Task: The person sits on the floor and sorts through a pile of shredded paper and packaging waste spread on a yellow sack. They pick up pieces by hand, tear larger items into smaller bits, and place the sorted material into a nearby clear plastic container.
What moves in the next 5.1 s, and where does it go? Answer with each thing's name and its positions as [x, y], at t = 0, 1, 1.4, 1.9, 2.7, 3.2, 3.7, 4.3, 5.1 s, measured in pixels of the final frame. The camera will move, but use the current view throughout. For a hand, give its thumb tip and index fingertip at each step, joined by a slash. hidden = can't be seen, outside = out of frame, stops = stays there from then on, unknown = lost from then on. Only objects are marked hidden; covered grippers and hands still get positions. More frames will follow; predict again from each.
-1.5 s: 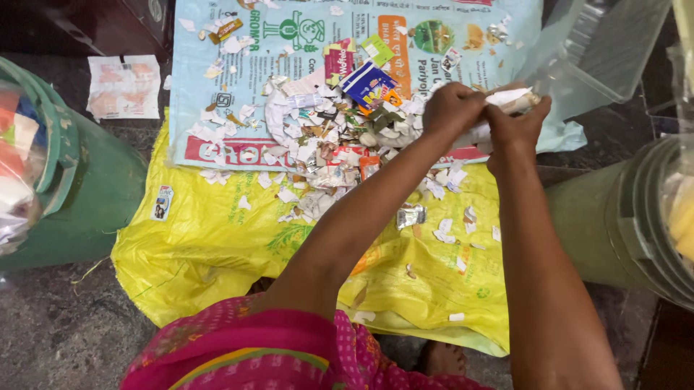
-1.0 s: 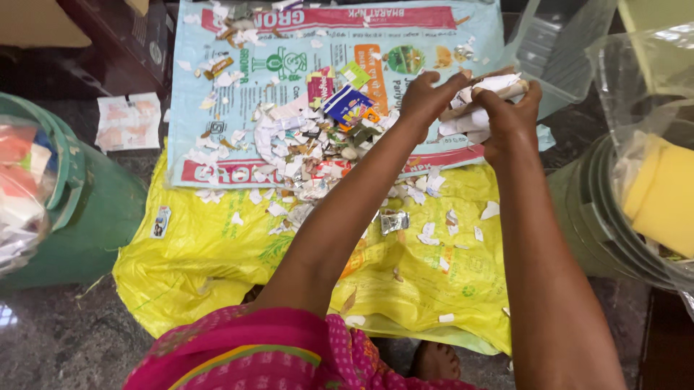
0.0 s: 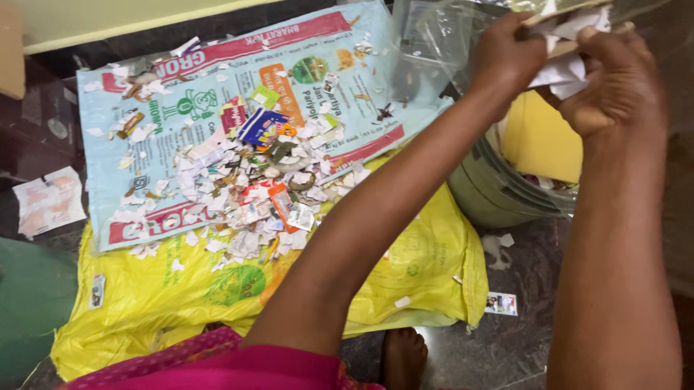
yellow sheet: [540, 136] [543, 110] [520, 131] [520, 137] [525, 150] stops
left hand: [536, 41]/[532, 16] [526, 168]/[527, 140] [527, 156]/[527, 143] [526, 149]/[525, 144] [552, 61]/[571, 36] [384, 52]/[393, 22] [267, 116]/[261, 103] [260, 147]/[253, 141] [269, 151]/[274, 159]
right hand: [583, 38]/[596, 20] [528, 168]/[535, 130] [507, 177]/[507, 166] [512, 180]/[514, 172] [526, 67]/[530, 58] [390, 53]/[393, 44] [267, 124]/[262, 99] [286, 169]/[292, 139] [276, 174]/[280, 148]

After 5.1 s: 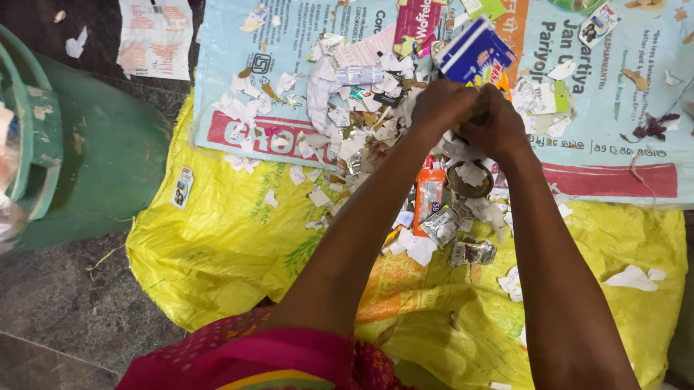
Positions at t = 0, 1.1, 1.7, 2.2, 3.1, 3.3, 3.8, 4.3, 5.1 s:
blue snack packet with scraps: [477, 56] [638, 55] outside hidden outside outside outside hidden hidden
left hand: [474, 92]/[467, 101] [640, 109]/[601, 74] outside unknown
right hand: [459, 129]/[486, 88] [593, 128]/[610, 101] outside unknown

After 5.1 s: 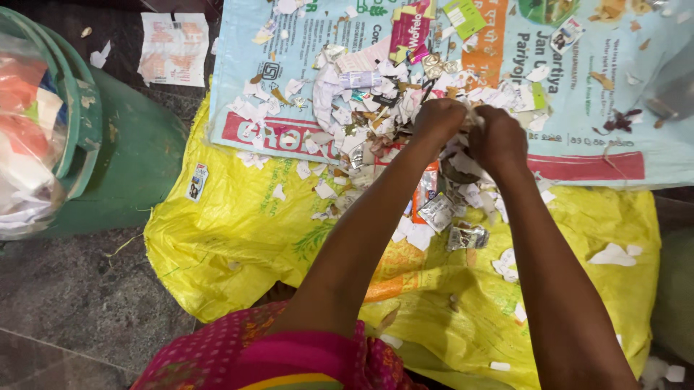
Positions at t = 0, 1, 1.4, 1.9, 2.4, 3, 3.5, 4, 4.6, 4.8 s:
clear plastic cup with yellow label: [468, 117] [646, 106] hidden hidden hidden hidden hidden hidden hidden hidden
small yellow-brown piece: hidden hidden hidden hidden [494, 138] [609, 130] hidden hidden hidden hidden
left hand: [462, 111]/[466, 116] [630, 72]/[636, 65] outside [482, 153]/[471, 152] [468, 128]/[466, 130] [585, 120]/[576, 120] [691, 50]/[675, 42] [446, 96]/[437, 96] [430, 129]/[431, 98] [446, 140]/[450, 103]
right hand: [474, 129]/[478, 111] [675, 119]/[689, 89] outside [492, 179]/[485, 171] [508, 149]/[507, 149] [613, 149]/[613, 152] outside [467, 127]/[473, 111] [448, 151]/[462, 124] [441, 148]/[455, 115]

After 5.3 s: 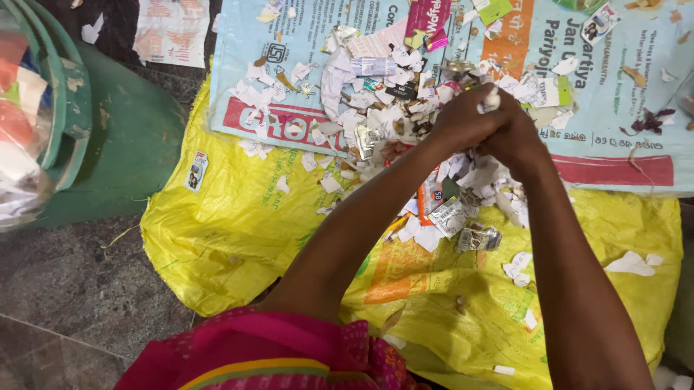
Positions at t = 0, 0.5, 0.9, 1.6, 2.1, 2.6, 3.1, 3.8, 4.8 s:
handful of scraps with black strip: [490, 102] [577, 110] [616, 121] outside outside hidden outside stops
left hand: [503, 115]/[493, 85] [585, 122]/[579, 94] [626, 134]/[630, 104] outside outside unknown
right hand: [475, 133]/[480, 97] [550, 143]/[570, 104] [594, 154]/[630, 115] outside outside unknown

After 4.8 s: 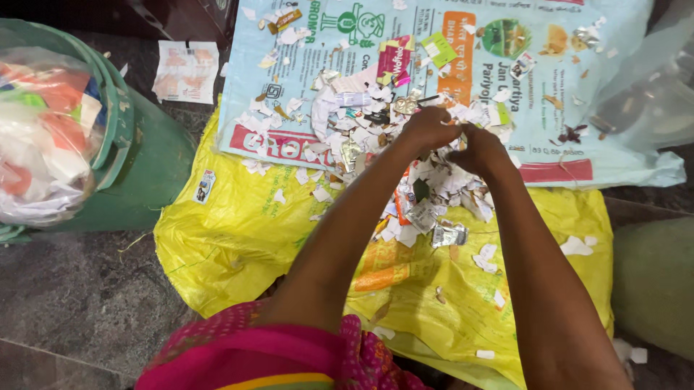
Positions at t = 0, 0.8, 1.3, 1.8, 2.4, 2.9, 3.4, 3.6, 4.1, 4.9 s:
orange wrapper with paper scraps: [402, 197] [433, 191] [453, 186] [499, 170] outside outside outside stops
left hand: [460, 131]/[449, 123] [426, 178]/[420, 154] [448, 162]/[443, 149] [486, 135]/[488, 124] outside outside outside outside outside outside
right hand: [450, 159]/[461, 131] [436, 198]/[441, 152] [440, 167]/[445, 146] [488, 144]/[498, 125] outside outside outside outside outside outside

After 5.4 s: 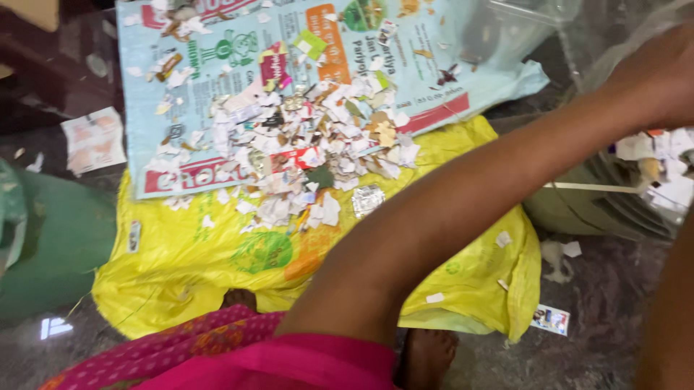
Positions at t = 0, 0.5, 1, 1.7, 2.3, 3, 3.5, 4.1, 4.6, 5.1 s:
crumpled white paper bunch: [233, 119] [233, 119] [233, 119] [233, 119] [239, 123] [257, 129] [244, 127] [249, 119] [263, 115] [323, 74]
pink Waffelo wrapper: [274, 67] [274, 67] [274, 67] [274, 67] [274, 67] [269, 90] [251, 91] [250, 93] [242, 117] [242, 117]
pale pink paper slip: [244, 100] [244, 100] [244, 100] [244, 100] [244, 100] [244, 100] [235, 108] [222, 109] [232, 96] [232, 96]
left hand: outside outside [249, 77]/[247, 83] [182, 145]/[172, 140] [237, 138]/[216, 134] [259, 141]/[231, 112] [245, 153]/[227, 122] [260, 123]/[247, 107] [276, 113]/[277, 113] [338, 72]/[339, 68]
right hand: [629, 66]/[634, 43] [421, 30]/[412, 5] [240, 90]/[229, 71] [243, 150]/[242, 122] [251, 152]/[249, 126] [273, 107]/[283, 97] [256, 138]/[261, 106] [262, 135]/[264, 113] [274, 133]/[280, 112] [326, 100]/[334, 67]

